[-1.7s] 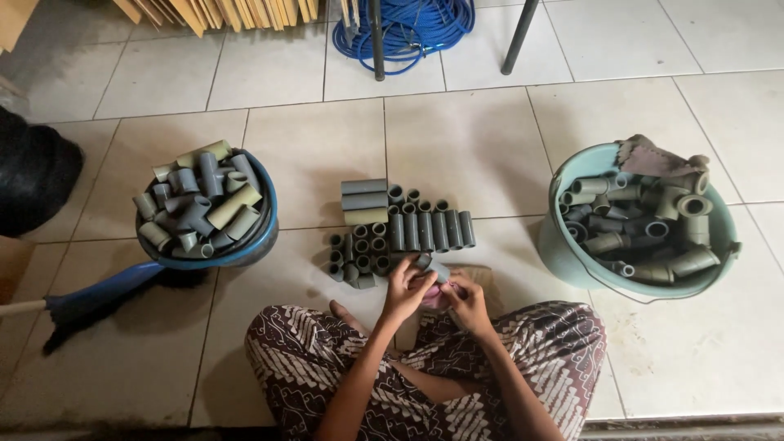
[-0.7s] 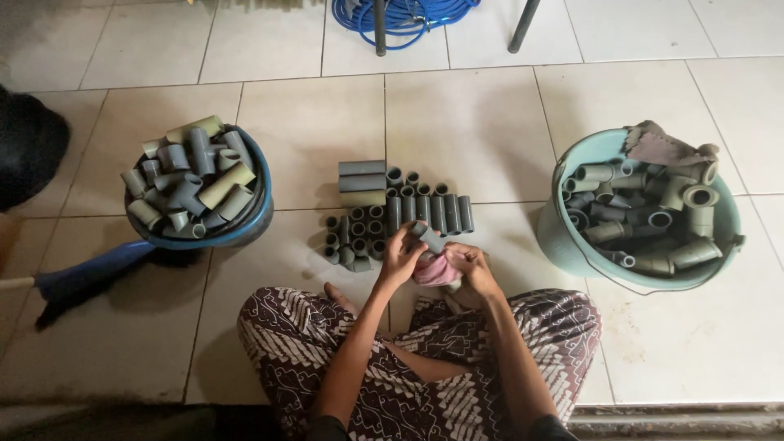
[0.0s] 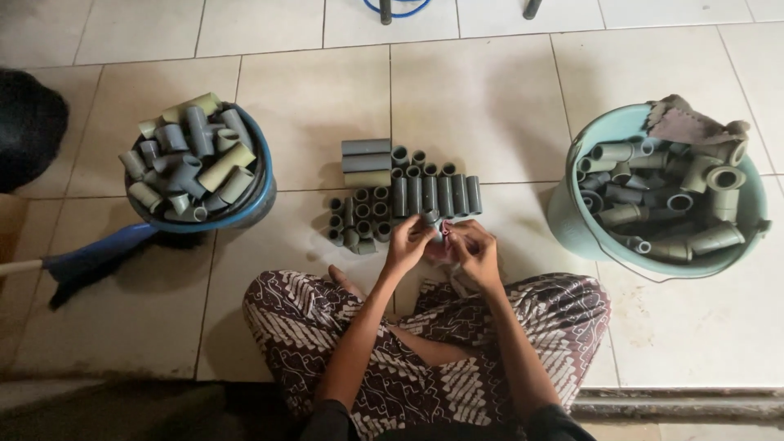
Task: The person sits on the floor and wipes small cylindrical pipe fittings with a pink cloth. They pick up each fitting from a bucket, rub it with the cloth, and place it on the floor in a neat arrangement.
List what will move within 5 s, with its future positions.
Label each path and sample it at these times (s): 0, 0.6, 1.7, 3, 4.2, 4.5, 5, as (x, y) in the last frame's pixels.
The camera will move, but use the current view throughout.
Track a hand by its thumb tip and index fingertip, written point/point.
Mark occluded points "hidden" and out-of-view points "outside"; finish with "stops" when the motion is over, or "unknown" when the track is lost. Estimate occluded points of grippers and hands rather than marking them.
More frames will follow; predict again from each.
pink cloth: (443, 246) (446, 260) (455, 273) (430, 277) (422, 288) (451, 266) (447, 270)
small blue-gray pipe fitting: (434, 225) (432, 244) (432, 257) (407, 253) (401, 248) (415, 229) (444, 148)
left hand: (439, 230)/(432, 217) (440, 245)/(433, 229) (443, 259)/(429, 241) (404, 251)/(400, 241) (410, 248)/(397, 235) (429, 234)/(403, 210) (446, 155)/(447, 142)
right hand: (447, 233)/(444, 228) (449, 248)/(448, 245) (446, 261)/(445, 255) (415, 264)/(420, 258) (408, 281)/(407, 276) (475, 251)/(470, 248) (464, 255)/(461, 251)

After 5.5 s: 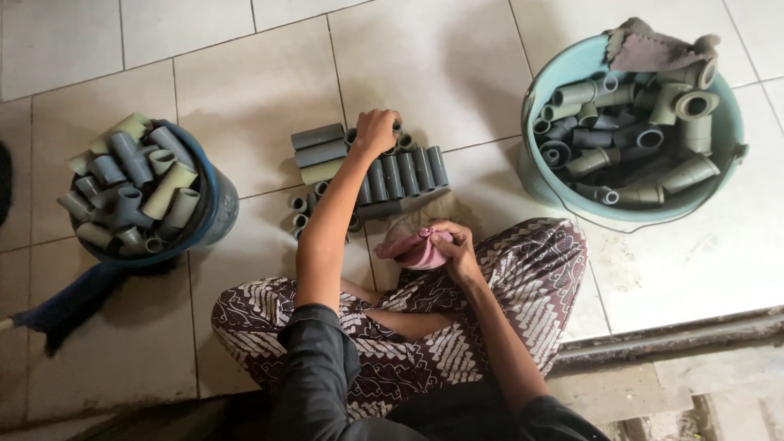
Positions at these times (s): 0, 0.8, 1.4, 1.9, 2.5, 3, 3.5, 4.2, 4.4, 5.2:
pink cloth: (415, 250) (417, 247) (440, 246) (427, 237) (413, 224) (400, 242) (410, 237) (398, 240) stops
gray-green pipe fitting: (576, 93) (576, 93) (582, 83) (588, 71) (386, 213) (378, 217) (389, 224) (374, 220) (383, 219) (384, 222)
left hand: (396, 135)/(399, 125) (392, 132)/(398, 119) (556, 114)/(583, 88) (570, 88)/(576, 57) (394, 229)/(387, 220) (384, 226)/(378, 222) (400, 233)/(394, 226) (390, 227)/(365, 206) (391, 228)/(382, 217) (379, 227)/(376, 214)
right hand: (429, 235)/(426, 234) (428, 234)/(427, 230) (435, 239)/(428, 233) (435, 221)/(430, 215) (400, 210)/(400, 205) (386, 232)/(387, 232) (403, 224)/(401, 226) (390, 225)/(391, 223) (391, 227)/(391, 225) (394, 221)/(396, 223)

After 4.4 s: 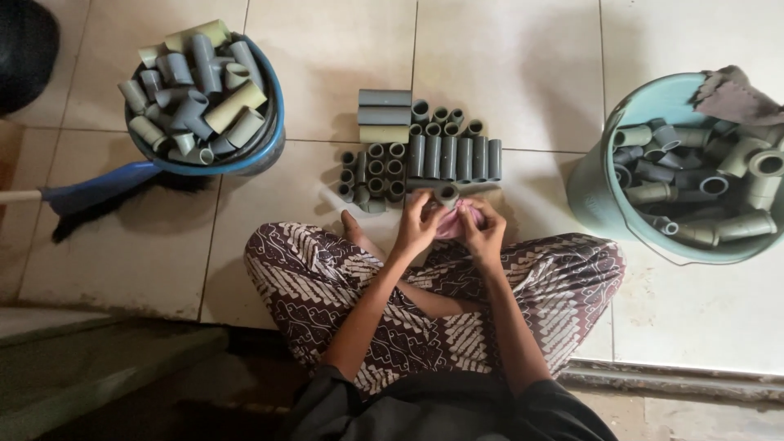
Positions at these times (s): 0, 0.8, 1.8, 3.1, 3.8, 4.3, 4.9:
gray-green pipe fitting: (446, 196) (450, 198) (454, 206) (442, 198) (440, 201) (446, 203) (457, 208)
left hand: (449, 207)/(443, 194) (441, 203)/(441, 189) (450, 210)/(450, 195) (443, 203)/(441, 188) (449, 211)/(440, 194) (449, 212)/(447, 199) (449, 210)/(462, 194)

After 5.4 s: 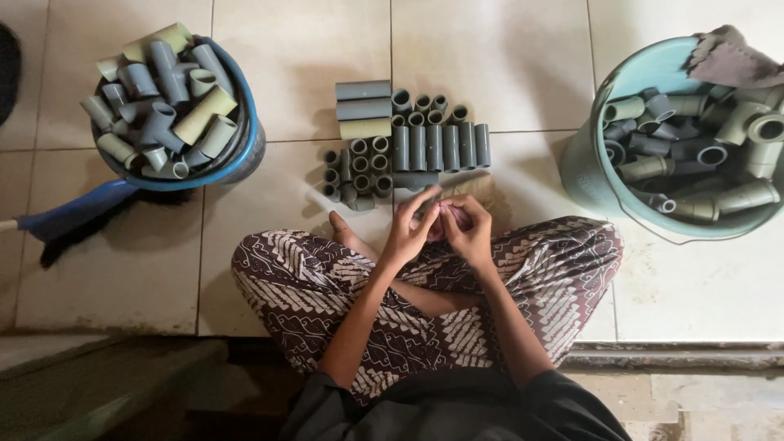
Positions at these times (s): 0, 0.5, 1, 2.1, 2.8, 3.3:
left hand: (440, 209)/(442, 188) (435, 213)/(426, 178) (441, 213)/(429, 180) (427, 216)/(426, 191) (436, 215)/(431, 197) (426, 209)/(409, 180)
right hand: (434, 209)/(438, 207) (432, 209)/(434, 209) (443, 195)/(442, 191) (439, 208)/(440, 210) (446, 206)/(455, 195) (440, 213)/(440, 205)

